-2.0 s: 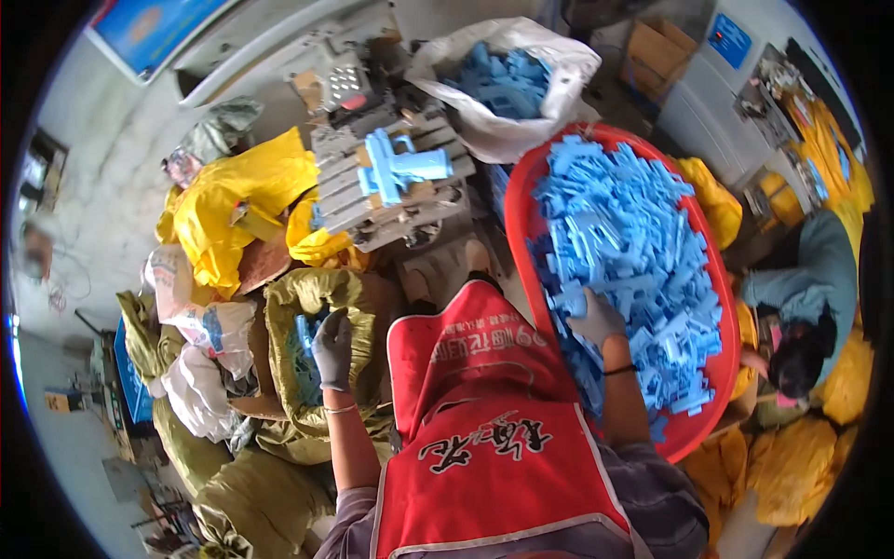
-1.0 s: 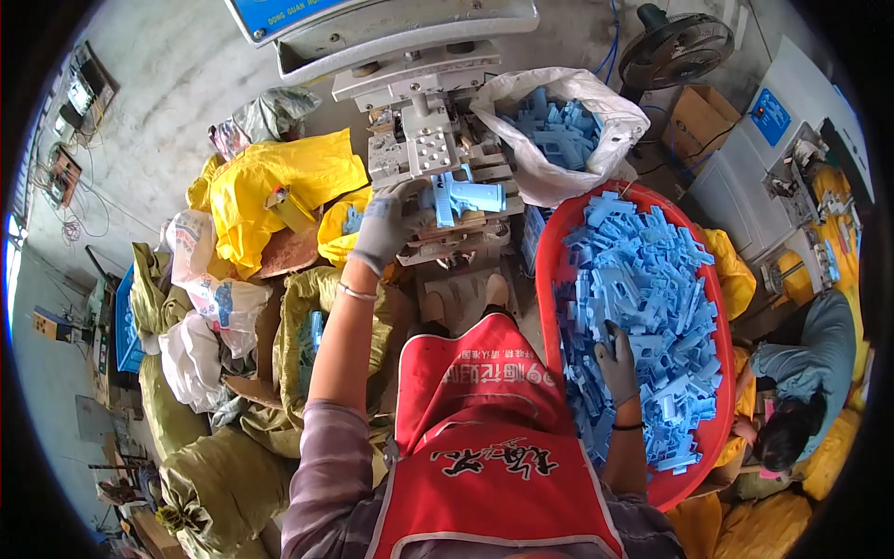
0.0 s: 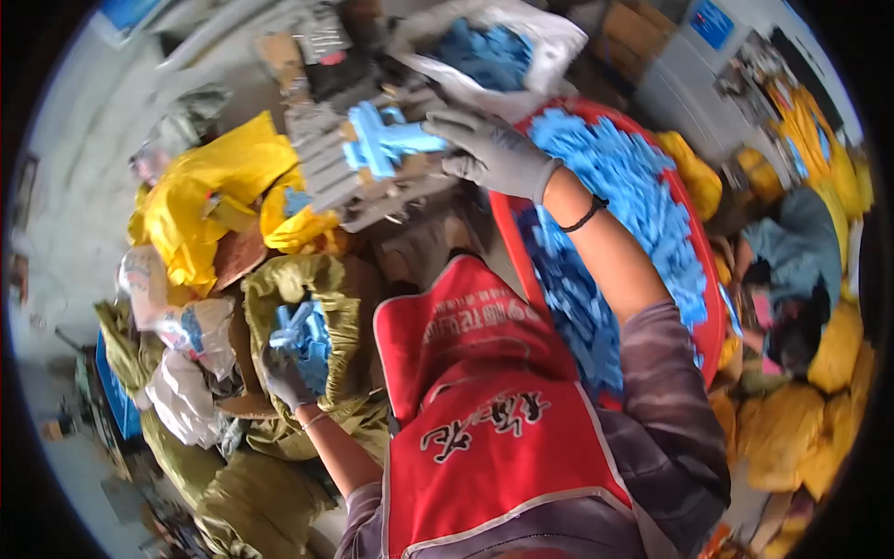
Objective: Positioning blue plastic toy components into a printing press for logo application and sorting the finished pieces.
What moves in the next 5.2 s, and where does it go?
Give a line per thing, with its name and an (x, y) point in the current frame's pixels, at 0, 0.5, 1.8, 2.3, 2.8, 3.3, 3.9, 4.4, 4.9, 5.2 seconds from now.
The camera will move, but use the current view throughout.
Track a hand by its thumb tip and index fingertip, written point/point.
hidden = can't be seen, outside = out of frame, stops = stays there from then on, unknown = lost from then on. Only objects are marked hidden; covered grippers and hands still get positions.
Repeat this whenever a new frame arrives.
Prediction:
blue plastic toy gun shell: (387, 140) (387, 140) (387, 140) (387, 140) (301, 193) (310, 321) hidden hidden hidden hidden
blue plastic toy gun shell: hidden hidden (579, 230) (584, 227) (439, 123) (383, 140) stops
blue plastic toy gun shell: hidden hidden hidden hidden hidden hidden hidden hidden (599, 236) (583, 205)
left hand: (280, 351)/(265, 346) (312, 312)/(309, 304) (324, 284)/(322, 274) (351, 177)/(344, 153) (291, 232)/(276, 218) (284, 303)/(278, 293) (337, 288)/(336, 276) (339, 288)/(338, 276) (328, 210)/(319, 195) (362, 168)/(354, 141)
right hand: (452, 165)/(433, 132) (566, 240)/(579, 211) (567, 243)/(592, 228) (586, 256)/(595, 223) (479, 152)/(463, 113) (414, 185)/(383, 167) (543, 465)/(533, 445) (604, 272)/(588, 256) (611, 250)/(600, 243) (585, 234)/(577, 214)

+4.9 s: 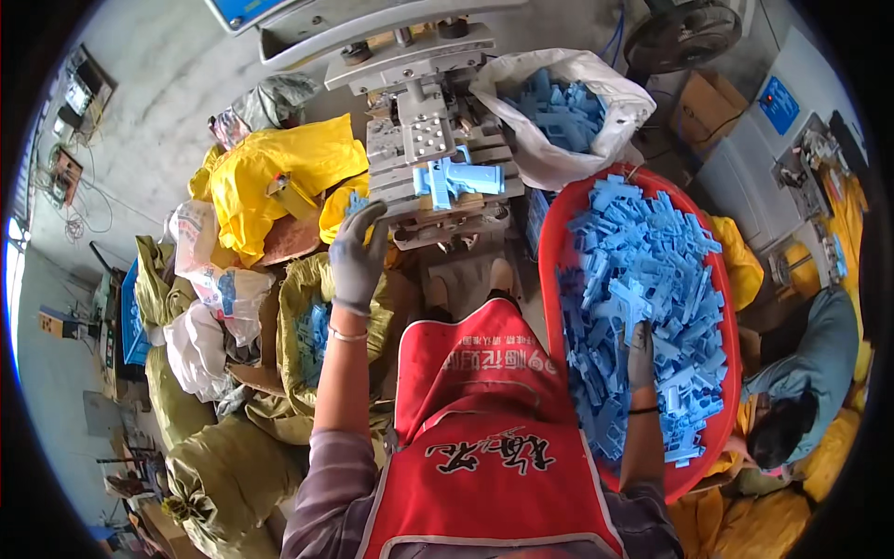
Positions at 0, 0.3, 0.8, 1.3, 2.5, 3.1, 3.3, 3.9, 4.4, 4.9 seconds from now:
blue plastic toy gun shell: (454, 179) (455, 175) (323, 260) (338, 322) hidden hidden hidden hidden hidden hidden
blue plastic toy gun shell: (633, 307) (622, 274) (452, 173) (452, 175) (452, 175) (458, 176) (439, 165) (326, 324) hidden hidden
blue plastic toy gun shell: hidden hidden hidden hidden (614, 298) (591, 263) (573, 220) (453, 173) stops
left hand: (386, 224)/(381, 208) (426, 193)/(424, 167) (315, 287)/(307, 278) (324, 338)/(321, 332) (369, 277)/(368, 265) (426, 191)/(420, 162) (406, 195)/(395, 172) (299, 332)/(290, 326) (344, 307)/(345, 300) (352, 311)/(354, 304)
right hand: (641, 324)/(632, 315) (617, 302)/(614, 282) (486, 192)/(464, 163) (602, 265)/(607, 259) (610, 330)/(621, 308) (601, 298)/(600, 277) (585, 256)/(586, 234) (517, 199)/(515, 163) (617, 321)/(623, 313) (593, 317)/(614, 294)

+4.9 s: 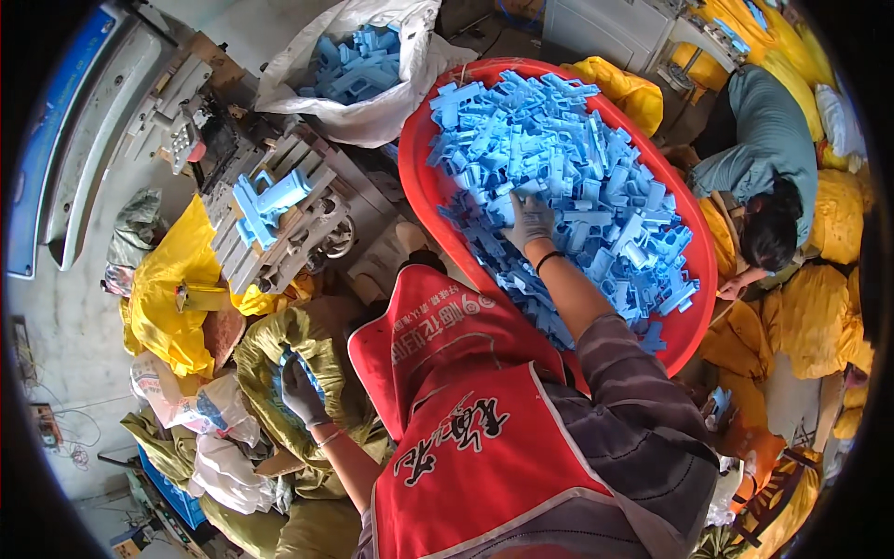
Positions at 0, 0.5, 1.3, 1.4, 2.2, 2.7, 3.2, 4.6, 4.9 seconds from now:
blue plastic toy gun shell: (267, 204) (267, 204) (278, 198) (271, 197) (296, 381) hidden hidden hidden hidden
blue plastic toy gun shell: hidden (524, 219) (481, 173) (441, 153) (268, 203) (268, 203) (268, 203) (258, 200) (241, 338)
blue plastic toy gun shell: hidden hidden hidden hidden hidden hidden (558, 233) (352, 145) (262, 205)
left hand: (294, 364)/(293, 356) (293, 362)/(291, 355) (263, 232)/(247, 209) (257, 238)/(240, 218) (289, 409)/(282, 407) (298, 362)/(296, 355) (302, 365)/(299, 357) (250, 248)/(230, 231) (248, 367)/(235, 362)
right hand: (508, 226)/(514, 192) (536, 238)/(530, 204) (495, 194)/(490, 164) (467, 181)/(459, 148) (406, 163)/(396, 146) (531, 232)/(532, 219) (568, 256)/(572, 234) (390, 172)/(380, 137) (301, 197)/(271, 187)

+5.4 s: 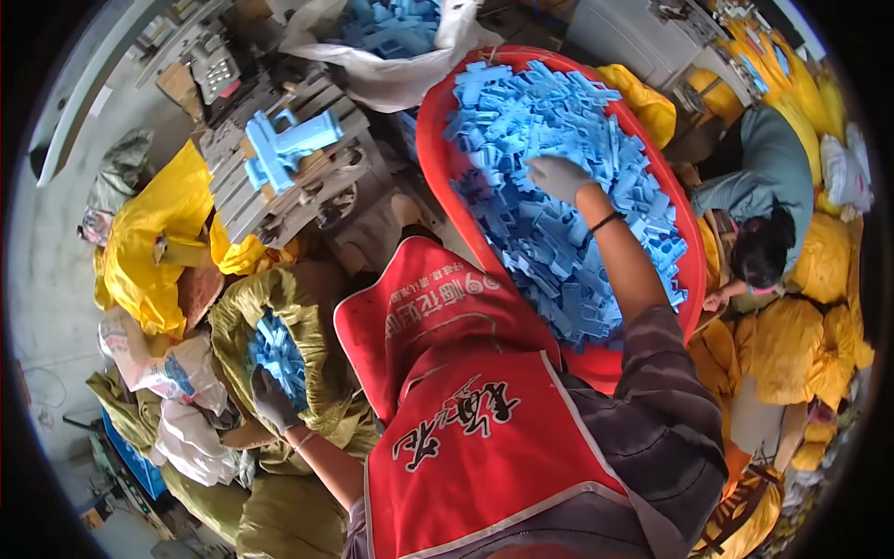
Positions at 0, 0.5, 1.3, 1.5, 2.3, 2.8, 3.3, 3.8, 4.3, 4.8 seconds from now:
blue plastic toy gun shell: (286, 145) (286, 145) (286, 145) (286, 145) (217, 232) hidden hidden hidden hidden hidden
blue plastic toy gun shell: hidden hidden (525, 216) (535, 220) (299, 126) (288, 148) stops
blue plastic toy gun shell: hidden hidden hidden hidden hidden hidden hidden (557, 224) (573, 199) (460, 119)
left hand: (264, 372)/(259, 367) (284, 331)/(281, 322) (281, 314)/(279, 306) (257, 286)/(252, 275) (221, 269)/(204, 260) (255, 350)/(251, 342) (293, 313)/(292, 305) (294, 326)/(293, 318) (260, 296)/(252, 286) (273, 176)/(258, 150)
right hand: (527, 173)/(528, 165) (559, 217)/(554, 208) (516, 227)/(537, 213) (535, 244)/(548, 224) (355, 131)/(328, 100) (402, 142)/(388, 111) (560, 270)/(562, 248) (569, 254)/(572, 236) (592, 216)/(597, 197) (497, 144)/(492, 119)

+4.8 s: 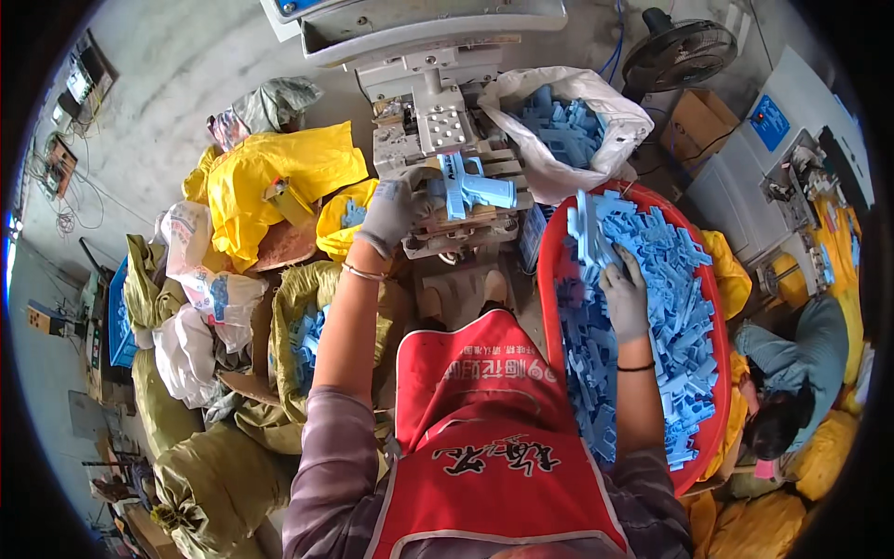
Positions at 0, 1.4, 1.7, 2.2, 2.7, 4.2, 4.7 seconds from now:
blue plastic toy gun shell: (591, 235) (449, 180) (449, 180) (449, 180) (449, 180) (452, 166) (327, 331)
blue plastic toy gun shell: hidden hidden hidden hidden hidden (631, 262) (462, 181)
left hand: (440, 201)/(438, 173) (351, 311)/(350, 304) (364, 303)/(367, 297) (353, 313)/(356, 305) (354, 314)/(358, 308) (415, 193)/(412, 172) (295, 330)/(289, 322)
right hand: (609, 266)/(613, 245) (636, 384)/(638, 379) (599, 387)/(604, 367) (590, 351)/(597, 344) (594, 361)/(602, 349) (637, 300)/(642, 281) (495, 189)/(492, 171)

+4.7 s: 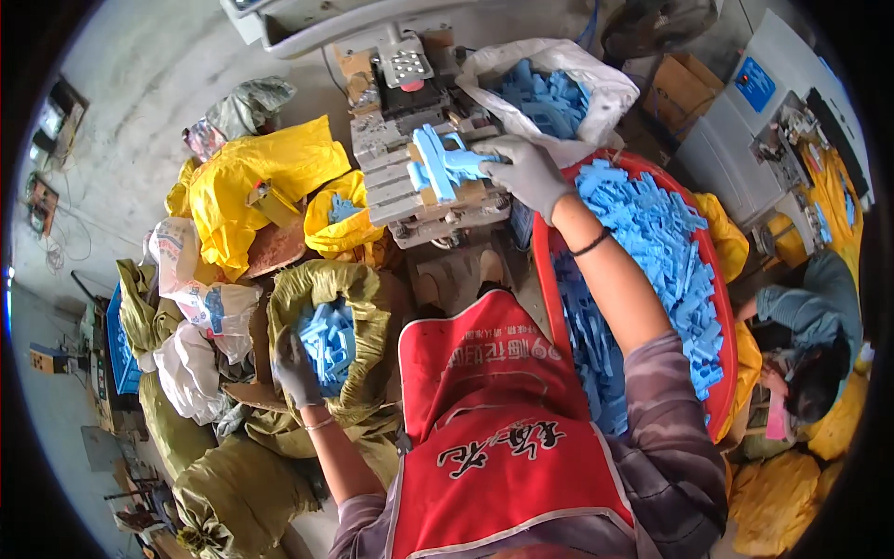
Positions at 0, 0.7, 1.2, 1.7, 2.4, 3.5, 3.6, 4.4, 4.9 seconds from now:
blue plastic toy gun shell: (447, 164) (415, 161) (415, 161) (415, 161) (449, 165) (338, 329) (338, 329) hidden hidden
blue plastic toy gun shell: hidden hidden hidden (637, 317) (629, 266) (449, 167) stops
left hand: (292, 335)/(286, 327) (349, 302)/(351, 295) (386, 288)/(387, 279) (365, 308)/(367, 301) (420, 191)/(413, 164) (323, 332)/(321, 326) (329, 328)/(327, 322) (359, 324)/(359, 316) (383, 226)/(381, 209)
right hand: (482, 168)/(477, 150) (638, 384)/(649, 378) (629, 391)/(627, 372) (641, 328)/(656, 315) (629, 285)/(636, 265) (621, 307)/(622, 299) (620, 321)/(621, 312) (622, 349)/(621, 320) (629, 348)/(628, 331)

